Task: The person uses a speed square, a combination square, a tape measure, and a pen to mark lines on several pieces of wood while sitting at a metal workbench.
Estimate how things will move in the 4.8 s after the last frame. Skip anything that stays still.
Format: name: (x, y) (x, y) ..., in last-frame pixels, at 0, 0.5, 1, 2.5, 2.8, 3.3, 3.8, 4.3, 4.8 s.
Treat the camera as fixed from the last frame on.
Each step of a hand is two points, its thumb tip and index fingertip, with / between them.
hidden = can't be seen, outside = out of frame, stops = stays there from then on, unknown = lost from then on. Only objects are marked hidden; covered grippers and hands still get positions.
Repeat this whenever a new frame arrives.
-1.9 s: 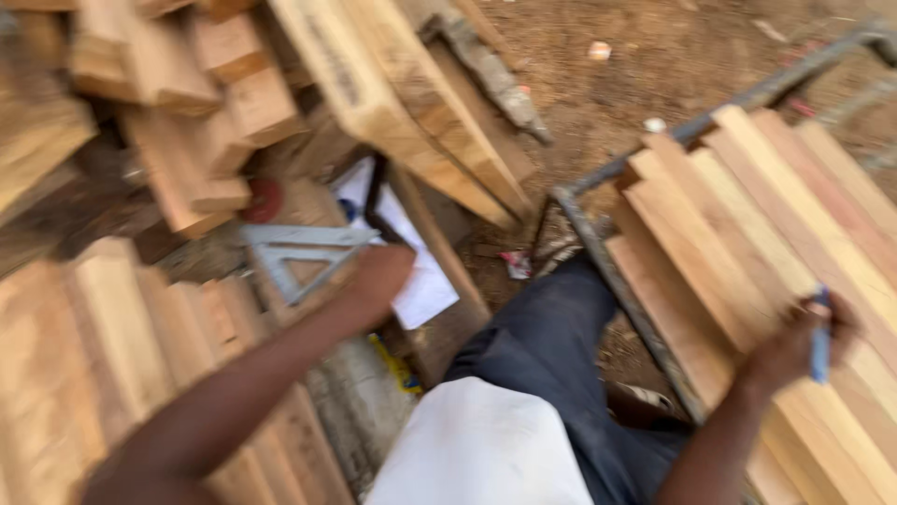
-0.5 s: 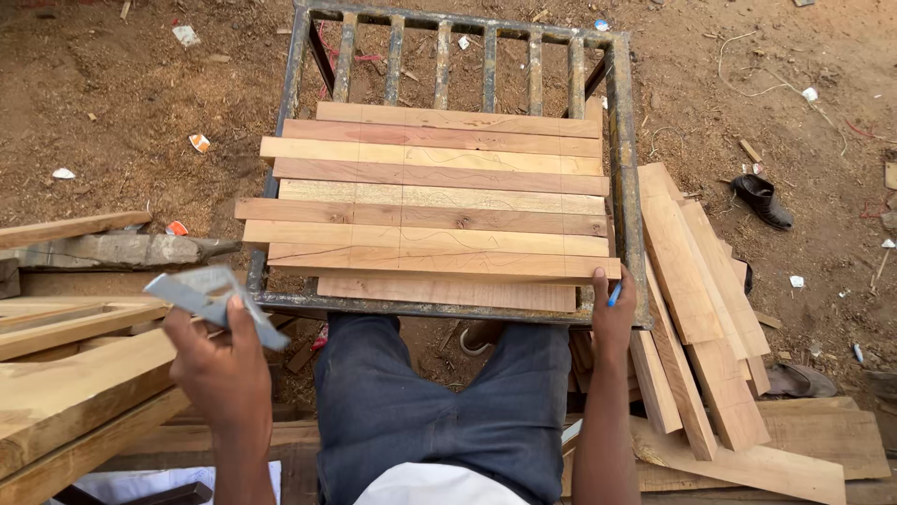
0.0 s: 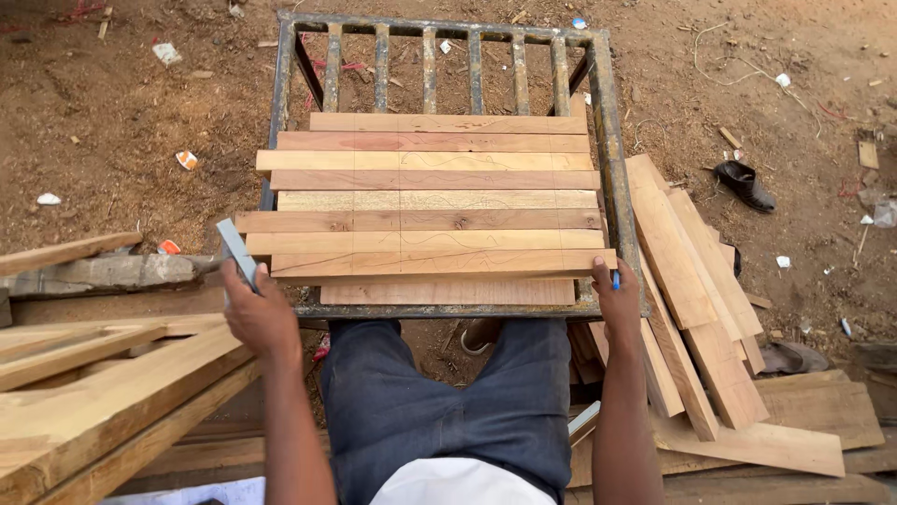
metal speed square: (238, 254) (234, 273) (178, 175) (484, 217) (485, 198) stops
blue pen: (615, 281) (626, 314) (632, 243) (558, 282) (521, 358) (514, 349) (511, 350) (512, 349) (587, 289)
light wooden plank with pen marks: (443, 262) (442, 291) (426, 197) (402, 204) stops
left hand: (259, 270)/(229, 258) (261, 291)/(226, 273) (219, 197)/(171, 177) (478, 278)/(464, 256) (473, 242)/(487, 227) (485, 240)/(492, 228) stops
right hand: (598, 259)/(596, 258) (605, 286)/(609, 289) (597, 234)/(618, 220) (531, 262)/(552, 248) (500, 338)/(509, 329) (492, 336)/(498, 324) (488, 338)/(493, 326) (490, 338)/(495, 325) (579, 269)/(569, 258)

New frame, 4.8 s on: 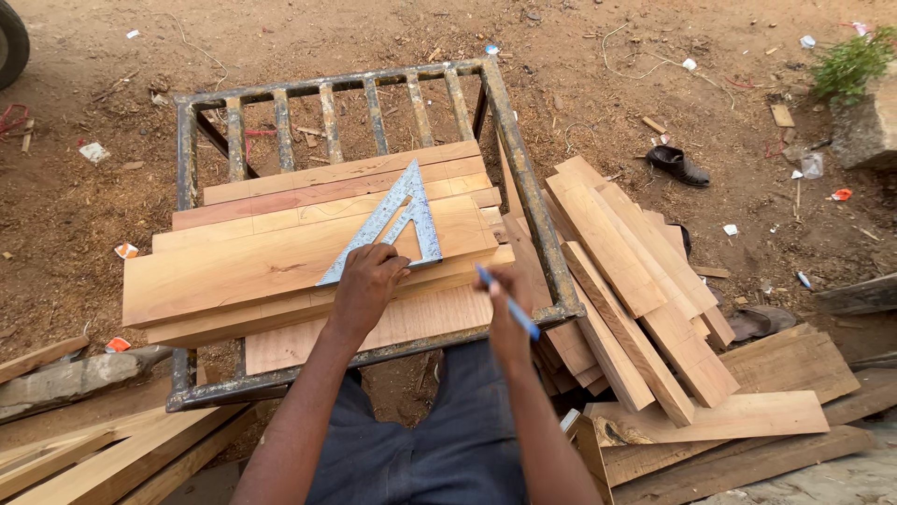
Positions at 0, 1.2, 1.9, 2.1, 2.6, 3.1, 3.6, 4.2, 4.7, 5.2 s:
metal speed square: (394, 231) (411, 223) (346, 266) (335, 244) (318, 236) (314, 231) (314, 224) (326, 234) (291, 241) (274, 247)
blue pen: (507, 302) (489, 301) (420, 303) (412, 278) (403, 253) (359, 219) (283, 235) (279, 198) (264, 213) (236, 244)
left hand: (408, 275)/(406, 260) (407, 275)/(407, 245) (338, 297)/(344, 294) (363, 301)/(359, 318) (348, 280)/(346, 267) (349, 270)/(353, 252) (353, 274)/(357, 256) (356, 274)/(359, 256) (321, 282)/(328, 269) (312, 288)/(313, 278)
right hand: (495, 284)/(487, 274) (468, 304)/(469, 299) (399, 315)/(401, 286) (395, 287)/(395, 274) (384, 266)/(385, 253) (347, 220)/(339, 216) (267, 251)/(294, 253) (272, 220)/(285, 212) (250, 231)/(260, 232) (219, 262)/(241, 264)

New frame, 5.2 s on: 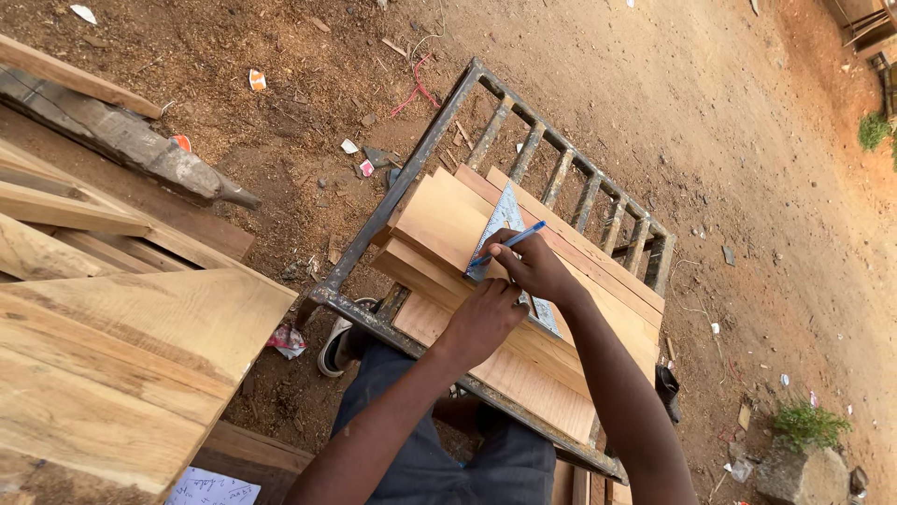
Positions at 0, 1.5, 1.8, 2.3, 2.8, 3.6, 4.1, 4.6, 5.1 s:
metal speed square: (509, 260) (514, 265) (518, 263) (517, 291) (382, 344) (560, 359) (602, 339) (628, 357) (627, 355)
blue pen: (509, 243) (525, 239) (527, 241) (596, 216) (472, 218) (715, 456) (691, 447) stops
light wooden plank with pen marks: (526, 281) (526, 281) (526, 281) (526, 281) (557, 306) (584, 334) (567, 324) stops
left hand: (511, 316)/(515, 309) (517, 317)/(529, 311) (521, 312)/(534, 304) (508, 337)/(527, 331) (385, 433)/(396, 413) (552, 417)/(552, 405) (567, 374)/(550, 364) (613, 395)/(623, 390) (613, 392)/(621, 387)
right hand: (490, 246)/(485, 253) (507, 245)/(503, 238) (505, 244)/(502, 240) (584, 203)/(577, 185) (444, 250)/(471, 185) (732, 455)/(717, 440) (687, 428)/(683, 429) stops

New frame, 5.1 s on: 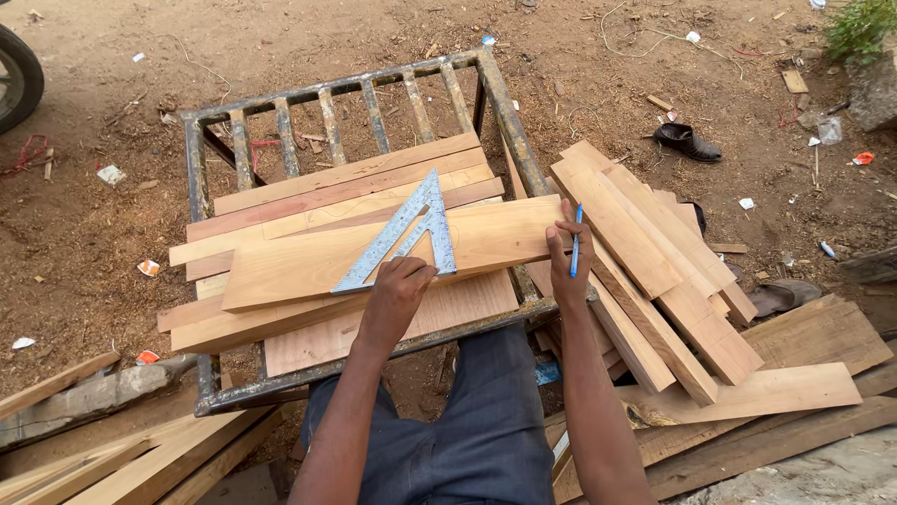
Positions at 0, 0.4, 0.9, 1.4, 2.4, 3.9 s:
metal speed square: (411, 243) (407, 244) (405, 245) (408, 245) (433, 241) (466, 232)
blue pen: (576, 241) (520, 242) (473, 224) (469, 233) (546, 345) (535, 282)
left hand: (431, 281)/(435, 270) (427, 282)/(431, 273) (428, 288)/(432, 276) (431, 288)/(433, 269) (440, 294)/(429, 223) (469, 285)/(462, 224)
right hand: (550, 231)/(555, 227) (500, 230)/(493, 219) (452, 222)/(455, 223) (447, 235)/(448, 234) (528, 334)/(518, 336) (520, 276)/(521, 284)

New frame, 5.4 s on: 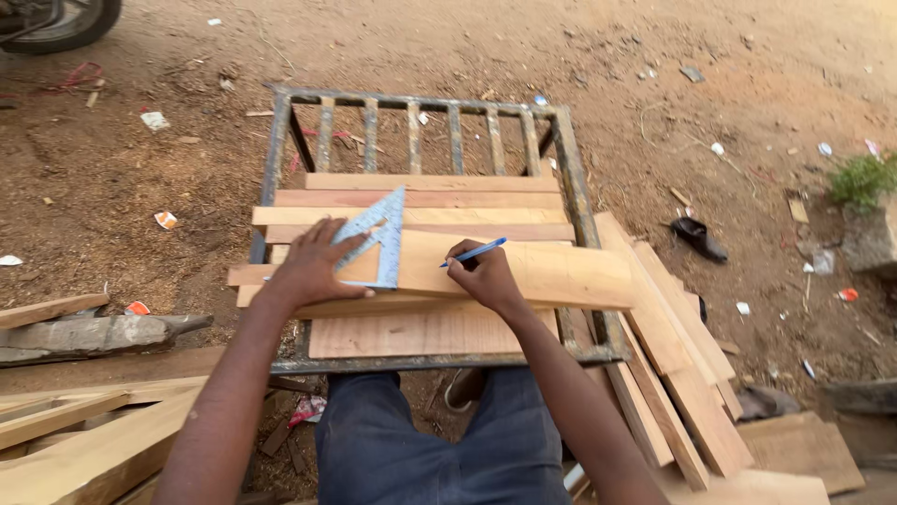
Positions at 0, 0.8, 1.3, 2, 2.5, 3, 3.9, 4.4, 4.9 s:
metal speed square: (367, 248) (370, 251) (371, 248) (373, 248) (373, 249) (363, 256) (402, 259) stops
blue pen: (474, 252) (491, 257) (488, 253) (488, 249) (492, 247) (539, 264) (477, 291) (478, 292) (438, 248)
left hand: (372, 300)/(367, 235) (374, 298)/(370, 234) (373, 296)/(368, 233) (376, 298)/(369, 235) (375, 298)/(368, 236) (373, 306)/(358, 243) (429, 325)/(418, 305) (437, 306)/(437, 302) (436, 304)/(443, 291)
right hand: (454, 263)/(454, 263) (463, 266)/(465, 266) (462, 264)/(464, 264) (463, 260)/(463, 260) (469, 255)/(469, 255) (521, 247)/(508, 238) (455, 298)/(454, 283) (457, 296)/(460, 285) (413, 263)/(406, 259)

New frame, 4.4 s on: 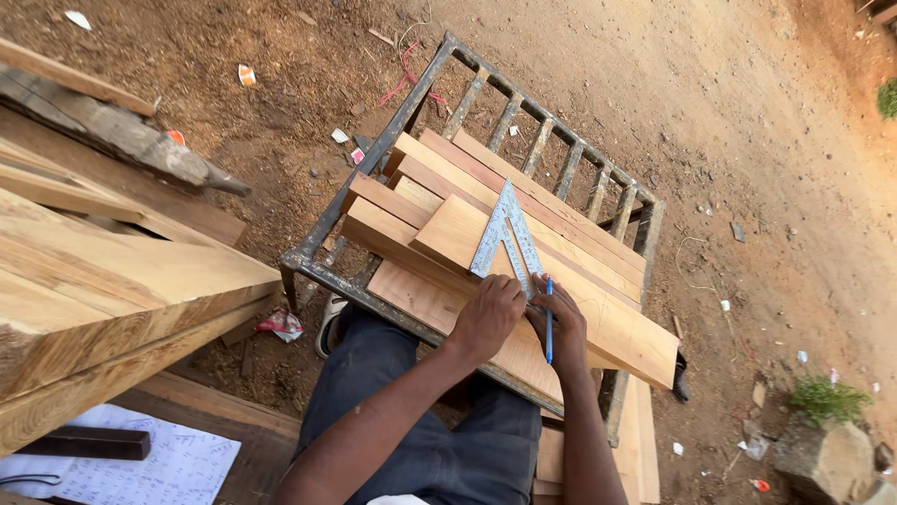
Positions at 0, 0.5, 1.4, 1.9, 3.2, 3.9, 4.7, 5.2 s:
metal speed square: (507, 250) (509, 249) (513, 256) (512, 258) (477, 234) (481, 239) (568, 321) (685, 398)
blue pen: (548, 320) (554, 265) (521, 215) (518, 224) (479, 217) (466, 206) (638, 397) outside
left hand: (513, 310)/(515, 308) (513, 309)/(525, 301) (513, 308)/(525, 297) (512, 312)/(526, 302) (482, 283)/(488, 281) (480, 282)/(486, 283) (559, 373)/(575, 369) (651, 455)/(684, 454)
right hand: (526, 311)/(536, 303) (524, 263)/(515, 254) (496, 239)/(494, 231) (498, 240)/(498, 234) (450, 233)/(449, 229) (449, 227)/(450, 224) (633, 363)/(642, 342) (721, 504)/(720, 451)

